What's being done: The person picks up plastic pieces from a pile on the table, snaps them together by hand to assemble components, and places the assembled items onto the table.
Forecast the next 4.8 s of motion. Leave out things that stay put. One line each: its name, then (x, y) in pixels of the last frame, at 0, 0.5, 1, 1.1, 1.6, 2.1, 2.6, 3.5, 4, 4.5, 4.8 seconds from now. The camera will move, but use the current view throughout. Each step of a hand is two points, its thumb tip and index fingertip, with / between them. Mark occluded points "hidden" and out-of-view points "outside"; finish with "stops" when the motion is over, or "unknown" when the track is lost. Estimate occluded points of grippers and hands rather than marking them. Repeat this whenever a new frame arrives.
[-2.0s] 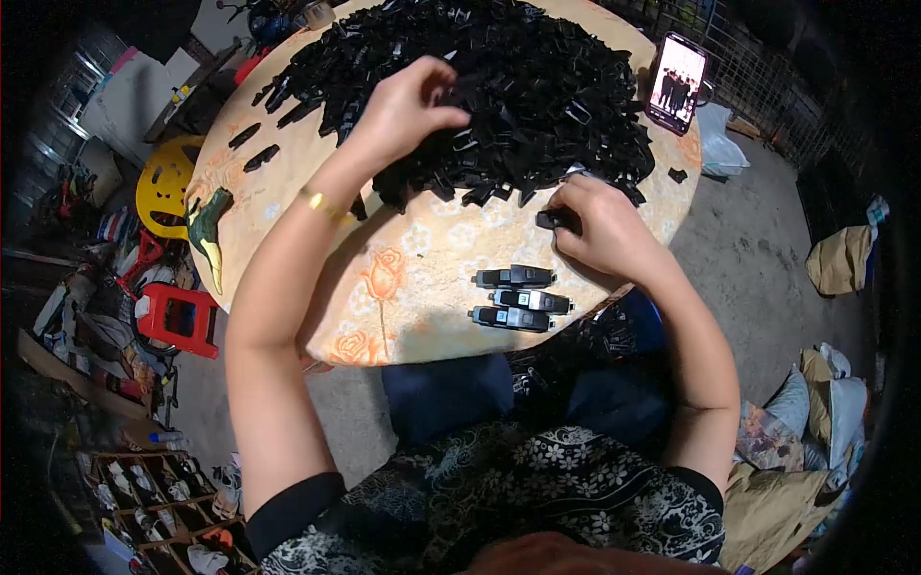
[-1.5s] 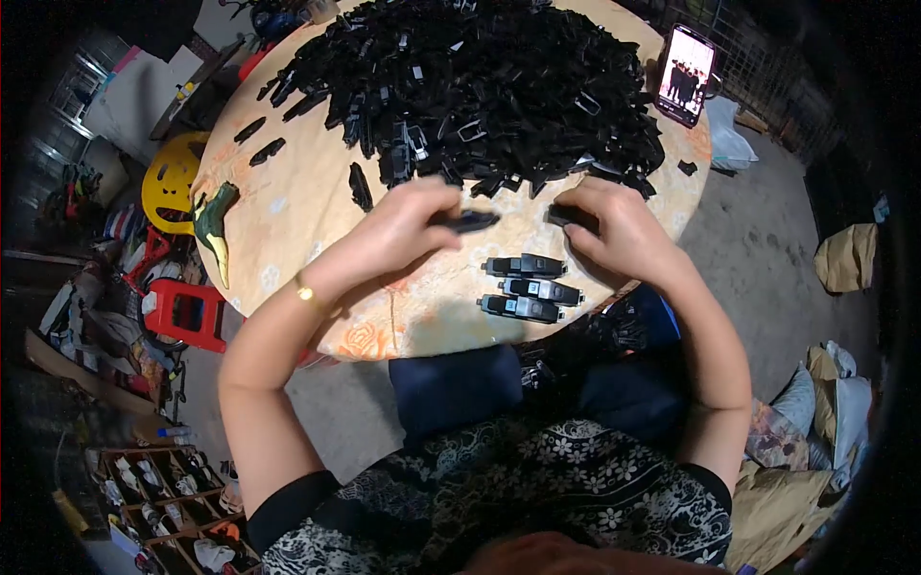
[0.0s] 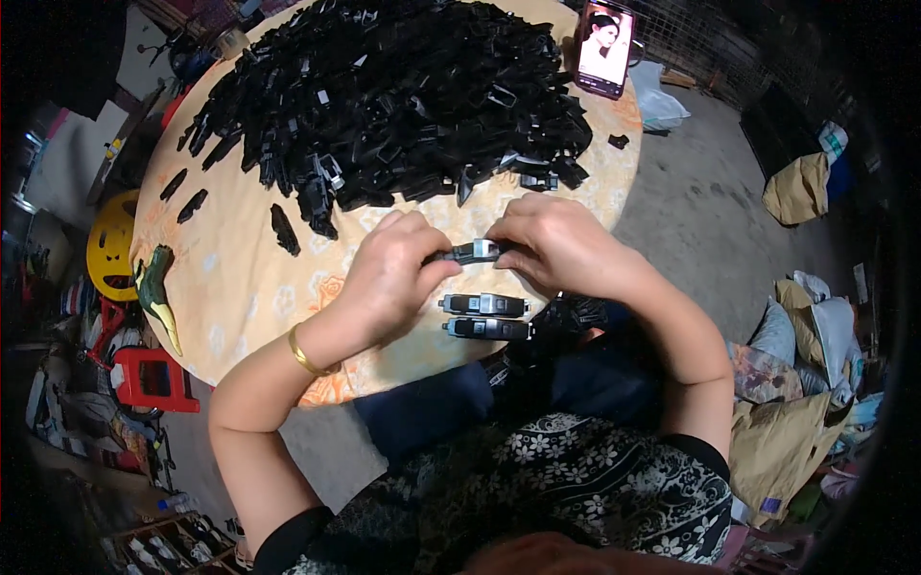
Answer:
long black plastic piece: (468, 253) (451, 259) (481, 328) stops
long black plastic piece: hidden hidden hidden hidden (434, 238) (466, 258) (457, 265) (479, 306) stops
small black plastic cap: hidden hidden hidden (478, 206) (482, 205) (495, 222) (482, 254) hidden hidden hidden hidden
small black plastic cap: hidden hidden hidden hidden hidden hidden hidden hidden (484, 216) (489, 231) (500, 236)
left hand: (450, 269)/(443, 251) (432, 281)/(425, 264) (381, 197)/(359, 184) (342, 175)/(312, 157) (416, 249)/(418, 211) (435, 274)/(436, 258) (438, 279)/(434, 262) (315, 115)/(292, 115) (311, 108)/(298, 108) (422, 267)/(420, 259) (427, 271)/(425, 247)
right hand: (505, 264)/(498, 240) (486, 255)/(478, 234) (496, 293)/(494, 270) (481, 238)/(475, 206) (483, 218)/(481, 202) (494, 235)/(488, 217) (501, 268)/(490, 241) (527, 187)/(534, 154) (496, 226)/(496, 206) (492, 249)/(480, 219) (514, 250)/(508, 225)

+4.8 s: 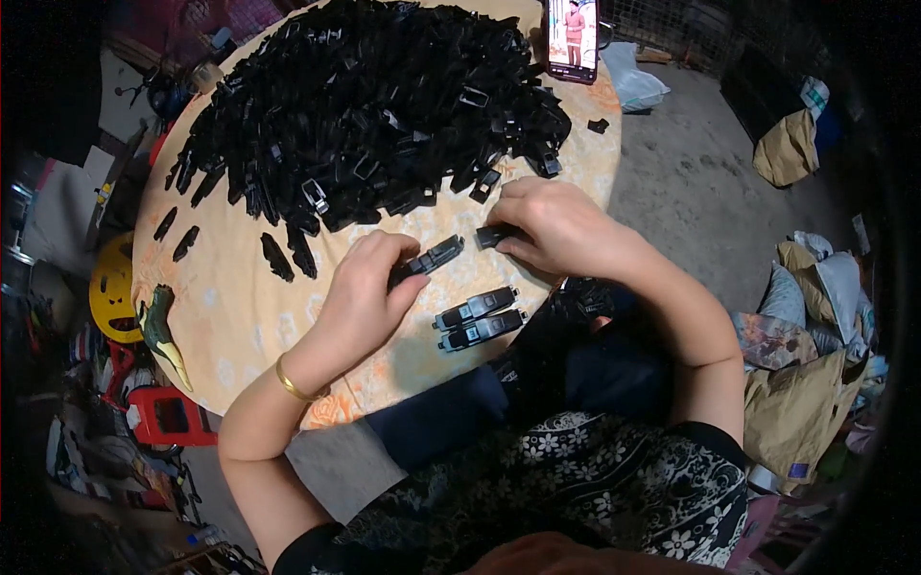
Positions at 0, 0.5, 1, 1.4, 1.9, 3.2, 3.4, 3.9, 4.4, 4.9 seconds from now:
long black plastic piece: (429, 259) (443, 261) (449, 282) (458, 292) (458, 292) (466, 319) (478, 337) (487, 336) stops
long black plastic piece: hidden hidden hidden hidden hidden (424, 277) (445, 288) (454, 299) (464, 311) (464, 311)
long black plastic piece: hidden hidden hidden hidden hidden (427, 254) (427, 254) (427, 254) (427, 254) (442, 271)
small black plastic cap: (491, 236) (466, 247) hidden hidden hidden hidden hidden hidden hidden hidden
left hand: (422, 280)/(416, 256) (427, 282)/(418, 267) (440, 301)/(431, 281) (267, 169)/(250, 162) (298, 184)/(274, 169) (411, 297)/(407, 270) (430, 304)/(433, 286) (427, 313)/(421, 301) (422, 297)/(402, 273) (434, 292)/(430, 267)
right hand: (507, 248)/(498, 224) (483, 258)/(472, 237) (474, 289)/(468, 269) (478, 202)/(470, 169) (482, 221)/(464, 204) (500, 315)/(480, 291) (522, 323)/(502, 299) (498, 303)/(486, 281) (497, 261)/(502, 231) (516, 236)/(512, 213)

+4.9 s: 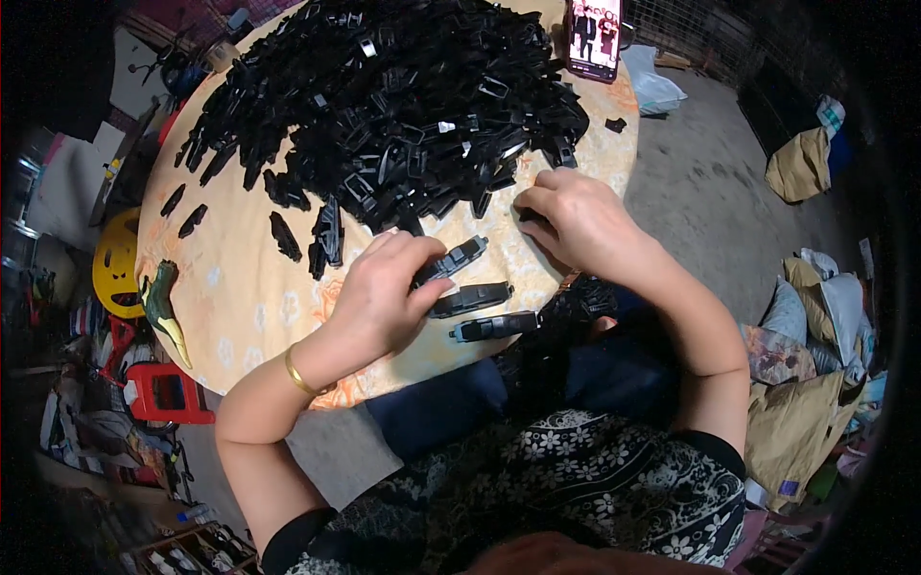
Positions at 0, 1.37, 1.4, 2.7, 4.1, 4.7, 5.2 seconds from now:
long black plastic piece: (450, 260) (449, 274) (449, 273) (480, 298) stops
long black plastic piece: hidden hidden hidden hidden (439, 255) (457, 265) (450, 273)
small black plastic cap: (530, 216) (467, 271) (468, 270) hidden hidden hidden hidden
small black plastic cap: hidden hidden hidden hidden (503, 235) (479, 260) (465, 270)
left hand: (441, 282)/(438, 256) (448, 287)/(442, 271) (447, 288)/(442, 271) (345, 229)/(321, 212) (444, 273)/(444, 237) (450, 281)/(447, 261) (451, 295)/(440, 276)
right hand: (526, 230)/(523, 207) (484, 276)/(466, 253) (484, 278)/(466, 253) (496, 220)/(491, 198) (508, 262)/(506, 230) (496, 275)/(489, 247) (481, 292)/(475, 264)

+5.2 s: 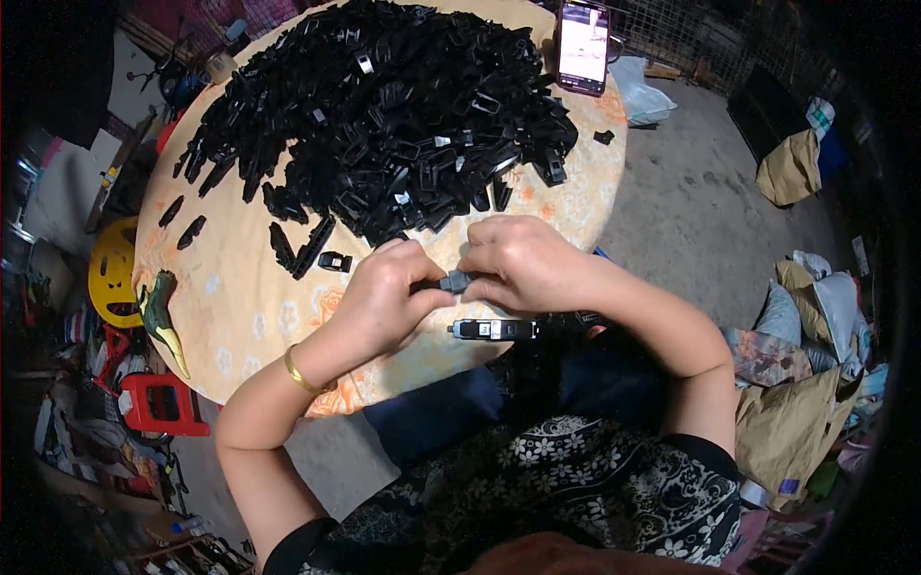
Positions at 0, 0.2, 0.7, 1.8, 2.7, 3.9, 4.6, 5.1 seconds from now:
long black plastic piece: (446, 283) (478, 311) (483, 313) (483, 313) (483, 313) hidden hidden hidden
long black plastic piece: hidden hidden hidden (440, 225) (469, 275) (482, 307) stops
long black plastic piece: hidden hidden hidden hidden hidden (465, 255) (463, 264) (482, 293)
small black plastic cap: hidden hidden (486, 213) (512, 234) (481, 273) hidden hidden hidden
small black plastic cap: hidden hidden hidden (486, 209) (486, 209) (500, 215) (490, 255) hidden
left hand: (447, 305)/(436, 286) (406, 273)/(395, 257) (332, 215)/(342, 191) (412, 219)/(413, 212) (462, 289)/(453, 278) (426, 281)/(435, 265) (451, 280)/(445, 265) (473, 304)/(461, 289)
right hand: (476, 302)/(470, 275) (504, 302)/(499, 277) (495, 230)/(502, 214) (517, 252)/(512, 223) (497, 287)/(489, 262) (509, 216)/(499, 203) (510, 268)/(497, 242) (510, 301)/(501, 279)

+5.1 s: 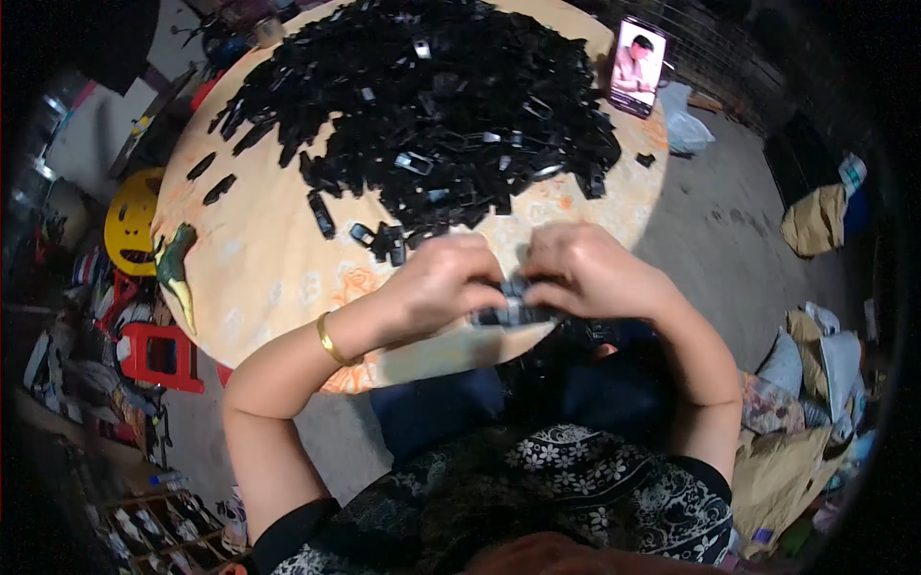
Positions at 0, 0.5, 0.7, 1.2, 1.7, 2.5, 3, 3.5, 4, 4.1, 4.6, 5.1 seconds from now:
long black plastic piece: (511, 292) (529, 323) (529, 323) (529, 323) (529, 323) (529, 323) hidden hidden hidden hidden hidden hidden
long black plastic piece: hidden hidden (344, 155) (513, 260) (487, 268) (496, 277) (517, 299) stops
long black plastic piece: hidden hidden hidden hidden hidden hidden hidden (334, 161) (508, 257) (504, 250) (511, 263) (506, 286)
small black plastic cap: hidden hidden hidden hidden (532, 262) (513, 273) hidden hidden hidden hidden hidden hidden
small black plastic cap: hidden hidden hidden hidden (549, 214) (549, 214) (540, 210) (549, 223) (559, 229) (538, 238) (538, 258) hidden
left hand: (499, 302)/(489, 285) (350, 157)/(331, 133) (358, 153)/(348, 135) (482, 277)/(487, 258) (462, 269)/(480, 242) (493, 286)/(484, 275) (369, 175)/(344, 162) (340, 165)/(327, 162) (477, 259)/(477, 246) (482, 257)/(482, 238) (489, 274)/(484, 258) (475, 276)/(471, 241)
right hand: (535, 305)/(530, 282) (496, 227)/(487, 194) (522, 227)/(504, 196) (549, 210)/(542, 185) (528, 281)/(532, 250) (521, 290)/(516, 265) (531, 222)/(545, 201) (543, 242)/(540, 215) (560, 247)/(561, 222) (541, 258)/(540, 229) (544, 274)/(546, 247) (522, 303)/(520, 274)

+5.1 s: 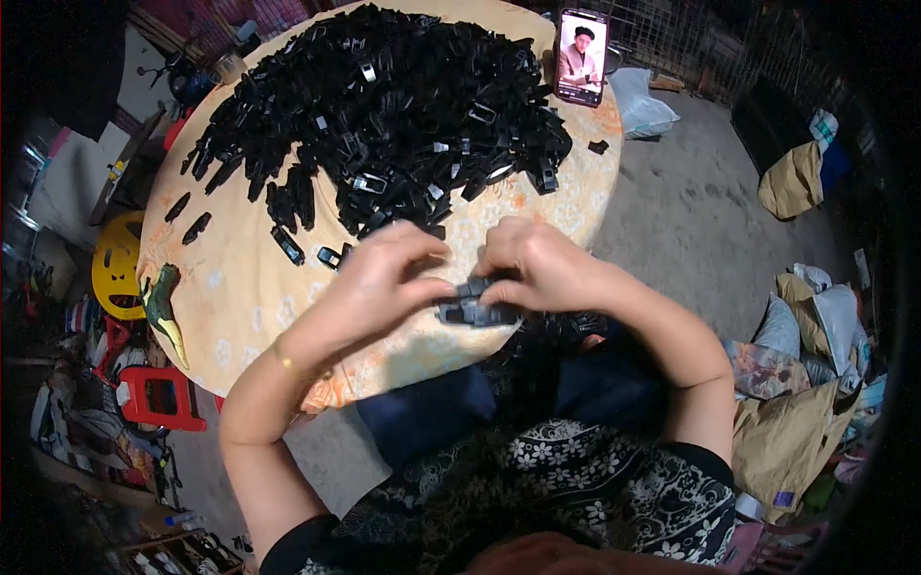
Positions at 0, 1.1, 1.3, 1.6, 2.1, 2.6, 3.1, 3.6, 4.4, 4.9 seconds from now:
long black plastic piece: hidden (405, 231) (414, 233) (436, 269) (443, 280) (465, 321) stops
long black plastic piece: hidden hidden hidden hidden hidden hidden (316, 168) (418, 221) (431, 276) (445, 276)
small black plastic cap: hidden hidden (494, 224) (517, 238) (472, 272) hidden hidden hidden hidden hidden
small black plastic cap: hidden hidden (463, 226) (463, 226) (463, 226) (463, 226) (467, 226) (514, 236) (479, 295) (470, 270)
left hand: (440, 283)/(432, 250) (394, 247)/(388, 231) (409, 251)/(400, 238) (433, 289)/(431, 259) (434, 300)/(426, 283) (429, 270)/(419, 255) (325, 172)/(315, 151) (389, 234)/(397, 219) (429, 277)/(437, 253) (438, 285)/(435, 266)
right hand: (491, 303)/(485, 275) (451, 226)/(444, 207) (488, 213)/(492, 206) (524, 253)/(512, 227) (488, 287)/(481, 262) (483, 301)/(480, 272) (471, 236)/(480, 229) (518, 247)/(509, 226) (500, 308)/(486, 284) (488, 287)/(484, 261)

